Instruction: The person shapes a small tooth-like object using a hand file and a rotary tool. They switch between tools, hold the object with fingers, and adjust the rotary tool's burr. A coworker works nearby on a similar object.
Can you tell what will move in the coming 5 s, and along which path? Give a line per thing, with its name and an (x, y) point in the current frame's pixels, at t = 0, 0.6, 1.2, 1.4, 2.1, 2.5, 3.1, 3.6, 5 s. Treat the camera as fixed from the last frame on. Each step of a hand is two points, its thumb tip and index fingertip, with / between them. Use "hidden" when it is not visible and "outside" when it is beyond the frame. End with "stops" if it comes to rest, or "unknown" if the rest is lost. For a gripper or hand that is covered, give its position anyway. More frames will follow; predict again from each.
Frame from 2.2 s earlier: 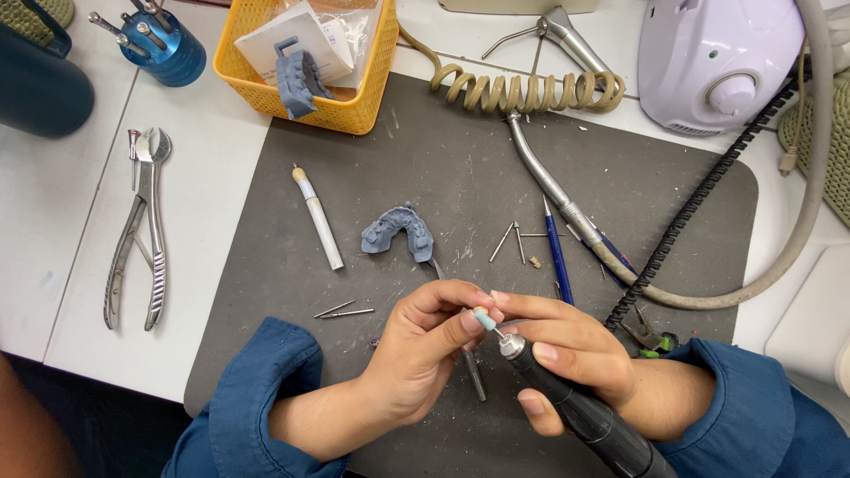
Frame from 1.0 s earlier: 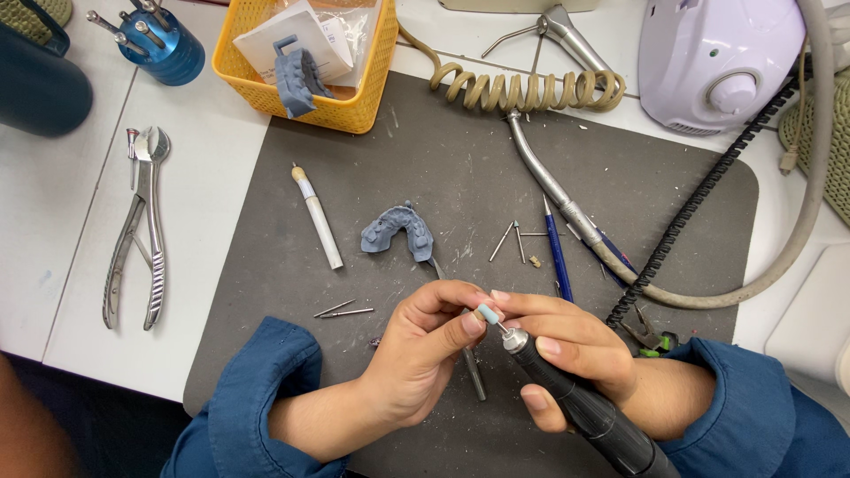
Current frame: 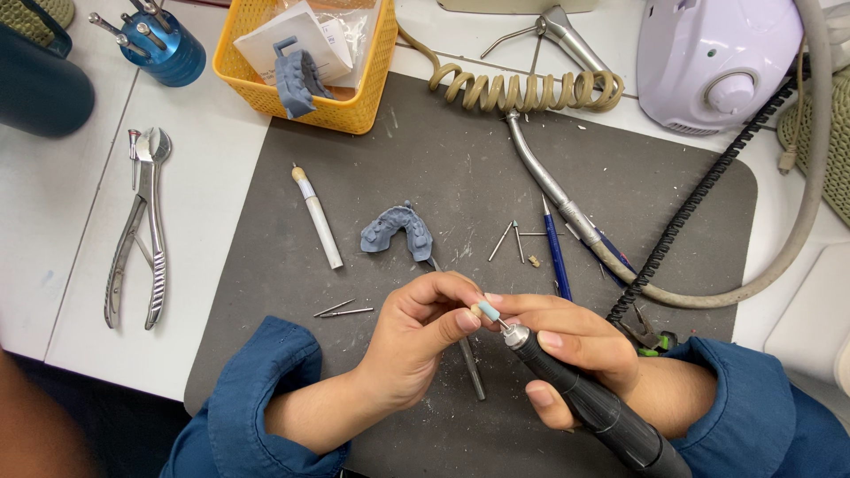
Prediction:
right hand: (532, 380)/(554, 334) (530, 383)/(548, 340) (535, 384)/(553, 337) (531, 383)/(552, 338) (526, 387)/(549, 345) (532, 382)/(556, 338) (527, 387)/(547, 346) stops

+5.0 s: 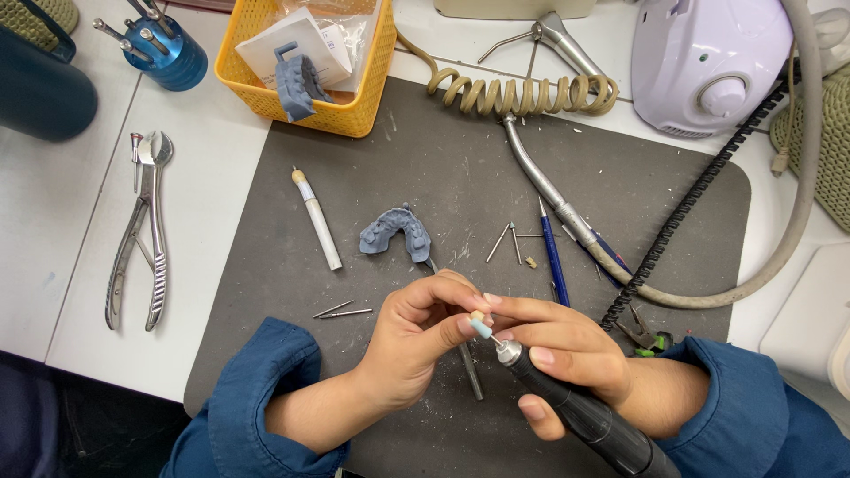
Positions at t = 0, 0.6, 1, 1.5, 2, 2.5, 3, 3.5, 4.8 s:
black rotary handpiece with blue burr: (587, 418) (590, 409) (587, 417) (594, 388) (552, 362) (509, 326) (498, 320) stops
small beige tooth crown: (477, 316) (475, 318) (474, 316) (470, 303) (374, 219) (265, 153) (245, 124) (224, 127) (407, 287)
white stick holder with beige tip: (317, 219) (317, 219) (317, 219) (317, 219) (317, 219) (317, 219) (317, 219) (301, 202) (455, 321)
left hand: (474, 324)/(478, 310) (473, 324)/(473, 314) (472, 325)/(472, 314) (464, 310)/(470, 300) (363, 221)/(361, 211) (255, 157)/(247, 160) (232, 131)/(228, 125) (199, 127)/(192, 111) (402, 296)/(401, 276)
right hand: (523, 392)/(543, 349) (525, 382)/(545, 339) (523, 389)/(543, 344) (540, 358)/(559, 316) (489, 293)/(496, 270) (500, 269)/(480, 249) (392, 283)/(380, 261) (307, 210)/(327, 187) (458, 334)/(453, 307)

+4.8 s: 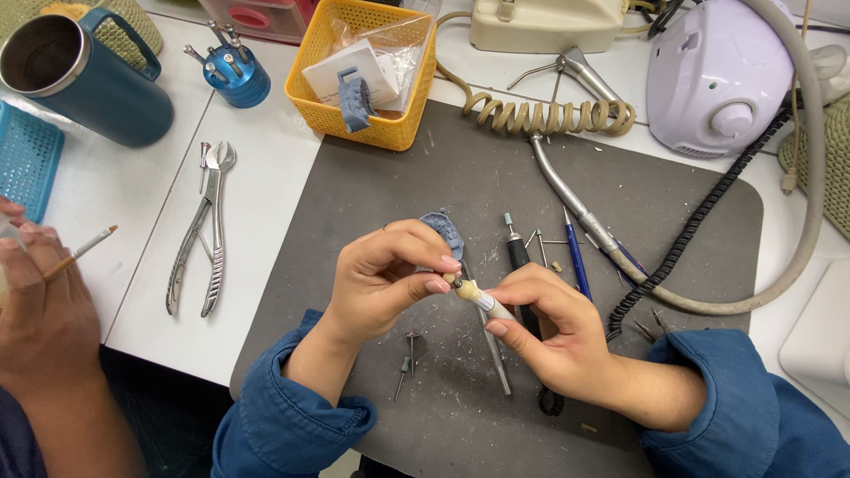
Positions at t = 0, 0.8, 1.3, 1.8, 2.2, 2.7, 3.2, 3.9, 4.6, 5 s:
small beige tooth crown: (450, 278) (451, 275) (444, 271) (443, 275) (451, 264) (457, 258) (461, 239) (451, 246) hidden hidden
white stick holder with beige tip: (494, 309) (495, 309) (494, 306) (493, 309) (492, 302) (492, 295) (490, 289) (490, 294) hidden hidden
left hand: (446, 286)/(446, 268) (445, 283)/(445, 265) (445, 285)/(438, 260) (449, 288)/(437, 266) (452, 272)/(445, 255) (448, 261)/(454, 253) (443, 237)/(449, 235) (442, 237)/(449, 233) (485, 288)/(483, 288) (452, 261)/(472, 239)
right hand: (492, 327)/(488, 302) (500, 327)/(488, 308) (500, 327)/(490, 303) (496, 329)/(491, 304) (496, 324)/(491, 297) (499, 319)/(489, 296) (500, 302)/(482, 291) (499, 307)/(483, 293) (503, 300)/(484, 281) (456, 250)/(437, 230)

